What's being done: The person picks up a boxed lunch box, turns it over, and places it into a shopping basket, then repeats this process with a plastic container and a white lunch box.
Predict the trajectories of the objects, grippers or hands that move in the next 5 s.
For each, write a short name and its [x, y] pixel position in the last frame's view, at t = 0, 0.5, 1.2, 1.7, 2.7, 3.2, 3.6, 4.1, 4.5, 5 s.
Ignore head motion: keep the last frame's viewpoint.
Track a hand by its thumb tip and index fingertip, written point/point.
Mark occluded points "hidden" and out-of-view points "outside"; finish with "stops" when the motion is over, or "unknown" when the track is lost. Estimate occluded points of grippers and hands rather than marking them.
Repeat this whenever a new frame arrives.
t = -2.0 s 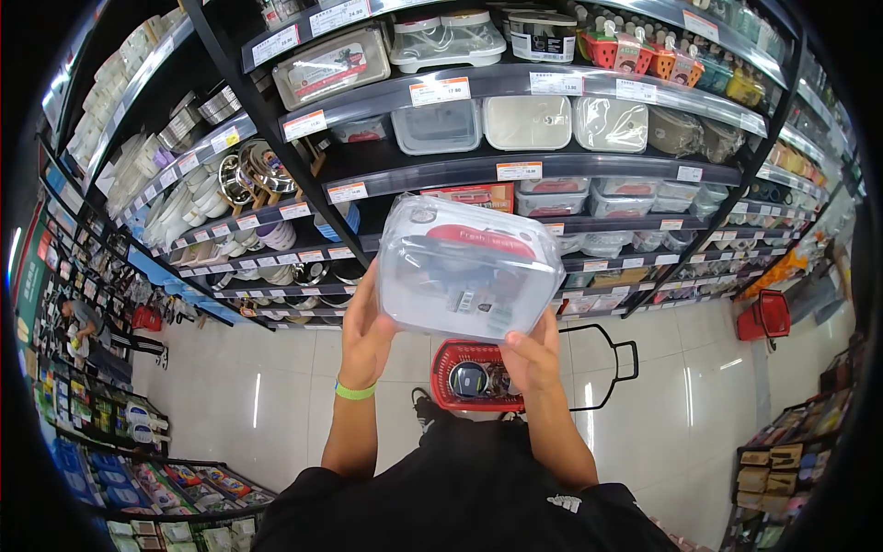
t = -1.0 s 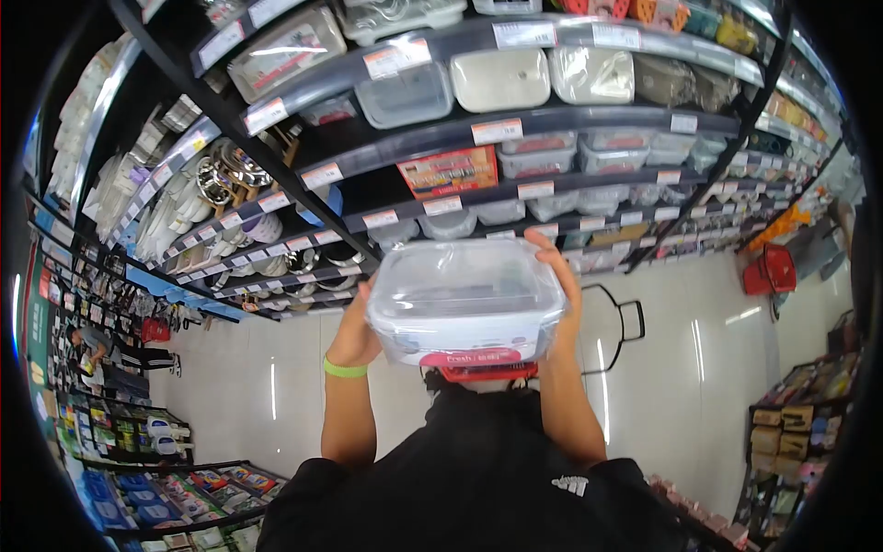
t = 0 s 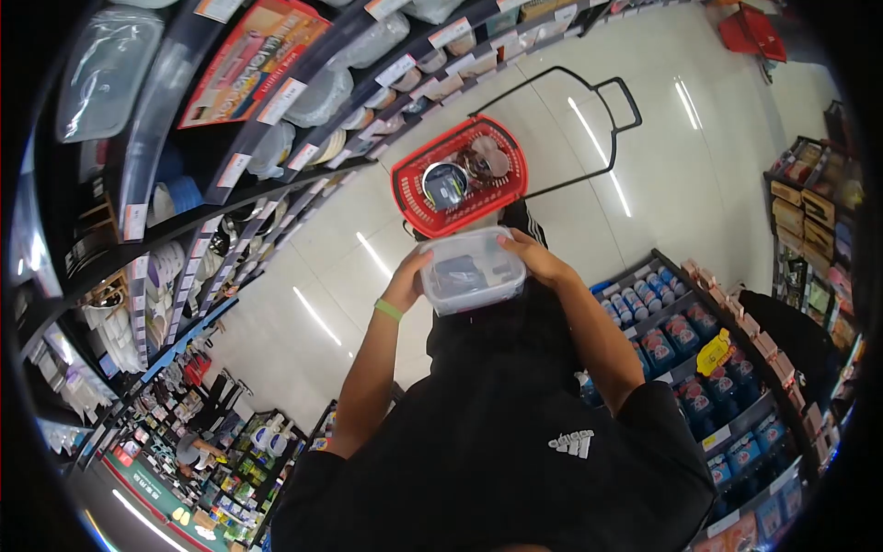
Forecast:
clear plastic food container with red label: [472, 270] [483, 226] [475, 174] stops
left hand: [430, 250]/[442, 243] [446, 253]/[447, 249] [439, 274]/[441, 269] [435, 270]/[438, 265] [388, 289]/[394, 285] [340, 284]/[341, 276] [340, 287]/[346, 282] [316, 277]/[325, 271] [218, 267]/[218, 257] [63, 360]/[49, 358]
right hand: [501, 237]/[497, 231] [496, 219]/[508, 211] [471, 185]/[488, 171] [483, 204]/[486, 196] [526, 244]/[524, 234] [468, 255]/[465, 246] [450, 254]/[450, 247] [69, 336]/[60, 343] unknown

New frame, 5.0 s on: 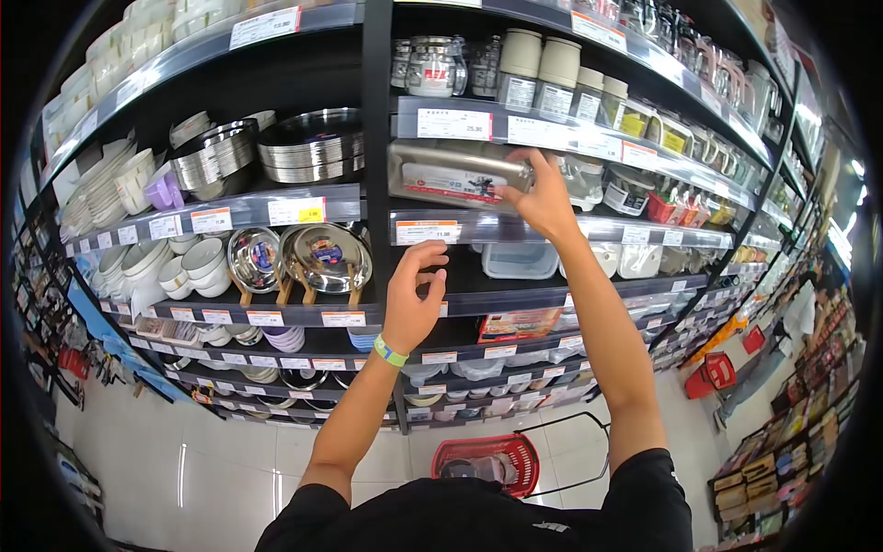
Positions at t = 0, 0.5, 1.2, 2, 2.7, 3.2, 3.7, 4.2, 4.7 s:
long beige three-compartment box with labeled clear lid: [459, 175] [457, 173] [523, 273] [602, 408] [583, 413] [594, 392] [583, 440] [576, 428] [599, 405]
left hand: [445, 273]/[446, 249] [470, 262]/[464, 235] [498, 320]/[448, 264] [664, 454]/[603, 379] [617, 465]/[619, 405] [625, 459]/[584, 384] [614, 496]/[582, 466] [591, 463]/[556, 441] [632, 464]/[620, 423]
right hand: [502, 192]/[517, 156] [507, 206]/[532, 151] [619, 306]/[638, 247] [690, 377]/[672, 350] [673, 378]/[647, 360] [690, 424]/[679, 346] [669, 446]/[663, 375] [675, 430]/[672, 379] [681, 427]/[683, 377]

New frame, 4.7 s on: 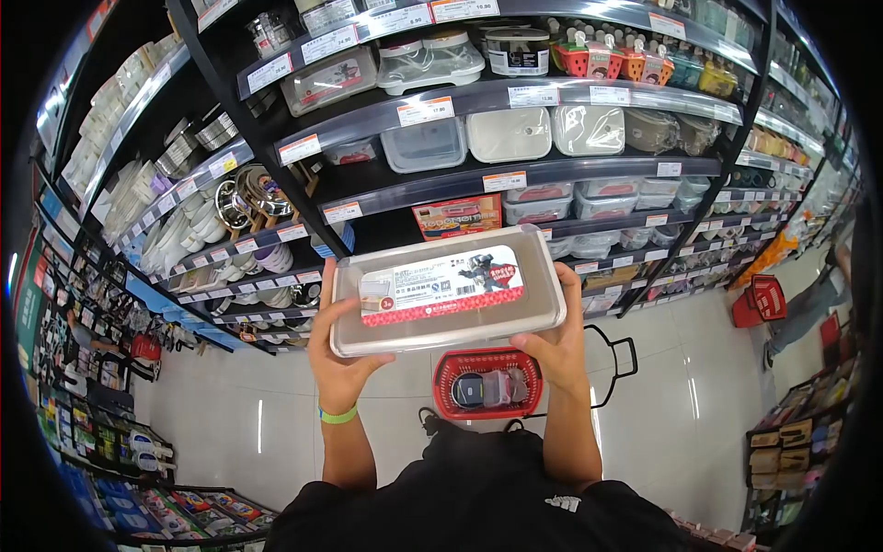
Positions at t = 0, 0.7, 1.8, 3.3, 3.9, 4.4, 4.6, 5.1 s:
long beige three-compartment box with labeled clear lid: [446, 291] [408, 324] [443, 335] [441, 316] [443, 314] [413, 313] [400, 329] [394, 335]
left hand: [401, 361]/[353, 293] [354, 381]/[286, 337] [436, 389]/[426, 327] [342, 332]/[362, 303] [394, 339]/[430, 322] [431, 380]/[421, 316] [423, 392]/[404, 314] [339, 341]/[362, 299]
right hand: [514, 338]/[547, 263] [479, 343]/[502, 271] [466, 342]/[485, 262] [491, 358]/[505, 289] [438, 400]/[478, 277] [434, 387]/[449, 289] [429, 395]/[420, 315] [469, 325]/[478, 273]

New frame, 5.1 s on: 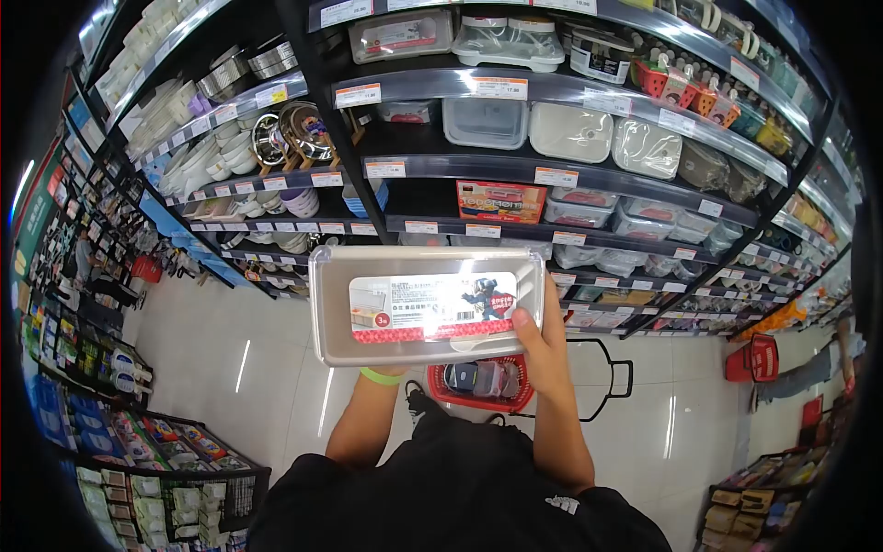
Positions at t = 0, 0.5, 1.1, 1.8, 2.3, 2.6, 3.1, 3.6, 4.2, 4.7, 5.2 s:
long beige three-compartment box with labeled clear lid: [429, 305] [479, 280] [482, 287] [471, 286] [476, 291] [473, 294] [470, 291] [474, 290] [470, 294] [477, 291] [467, 301]
left hand: [366, 300]/[398, 261] [394, 331]/[388, 257] [426, 306]/[459, 307] [386, 296]/[384, 259] [388, 295]/[381, 243] [398, 293]/[373, 246] [413, 296]/[376, 241] [412, 291]/[383, 239] [409, 297]/[381, 257] [413, 292]/[382, 243] [405, 309]/[371, 260]
right hand: [515, 311]/[531, 261] [566, 294]/[565, 269] [523, 310]/[535, 266] [560, 291]/[556, 271] [564, 294]/[567, 272] [537, 295]/[556, 271] [540, 290]/[552, 267] [550, 289]/[558, 268] [541, 293]/[555, 280] [552, 291]/[565, 281] [548, 296]/[555, 286]

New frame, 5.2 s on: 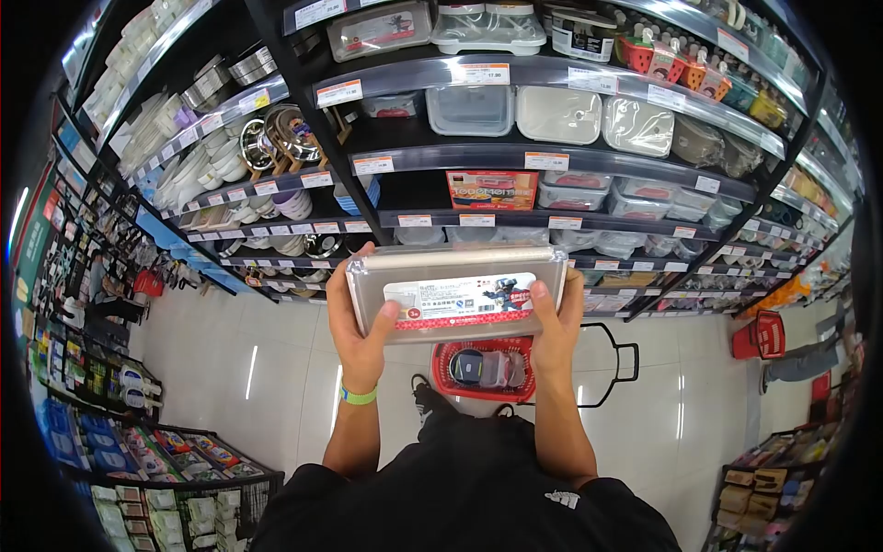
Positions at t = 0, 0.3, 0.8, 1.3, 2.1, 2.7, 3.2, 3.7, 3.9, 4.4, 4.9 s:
long beige three-compartment box with labeled clear lid: [457, 293] [451, 279] [455, 287] [503, 297] [498, 406] [525, 365] stops
left hand: [392, 304]/[356, 257] [389, 301]/[344, 256] [399, 307]/[361, 278] [434, 309]/[415, 268] [475, 386]/[470, 369] [475, 411]/[467, 405] [460, 399]/[453, 395] [425, 412]/[423, 405] [405, 403]/[406, 400] [394, 389]/[396, 387] [404, 384]/[408, 383]
right hand: [539, 283]/[547, 272] [520, 302]/[550, 249] [524, 333]/[535, 279] [560, 346]/[583, 301] [534, 402]/[539, 400] [522, 374]/[537, 378] [514, 378]/[529, 370] [512, 417]/[513, 416] [512, 440]/[513, 438] [504, 434]/[502, 432] [506, 430]/[504, 431]

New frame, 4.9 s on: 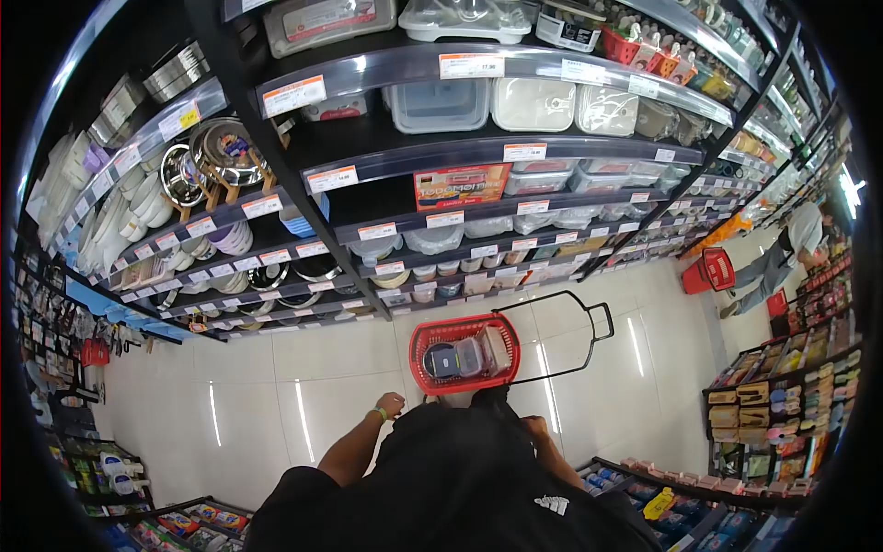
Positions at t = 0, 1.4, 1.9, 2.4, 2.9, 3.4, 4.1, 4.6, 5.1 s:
white lunch box with vented lid: [533, 103] [553, 109] [561, 106] [572, 131] [503, 262] [440, 275] [461, 287] [511, 276] [525, 268]
left hand: [404, 404]/[406, 401] [521, 99]/[506, 79] [534, 125]/[524, 84] [530, 155]/[524, 111] [471, 264]/[445, 226] [385, 294]/[370, 251] [432, 356]/[380, 250] [494, 342]/[452, 239] [497, 287]/[463, 224]
right hand: [521, 419]/[518, 420] [571, 102]/[584, 81] [588, 132]/[595, 94] [604, 165]/[608, 118] [548, 262]/[548, 227] [508, 280]/[503, 231] [534, 267]/[505, 249] [603, 287]/[553, 251] [607, 276]/[572, 231]

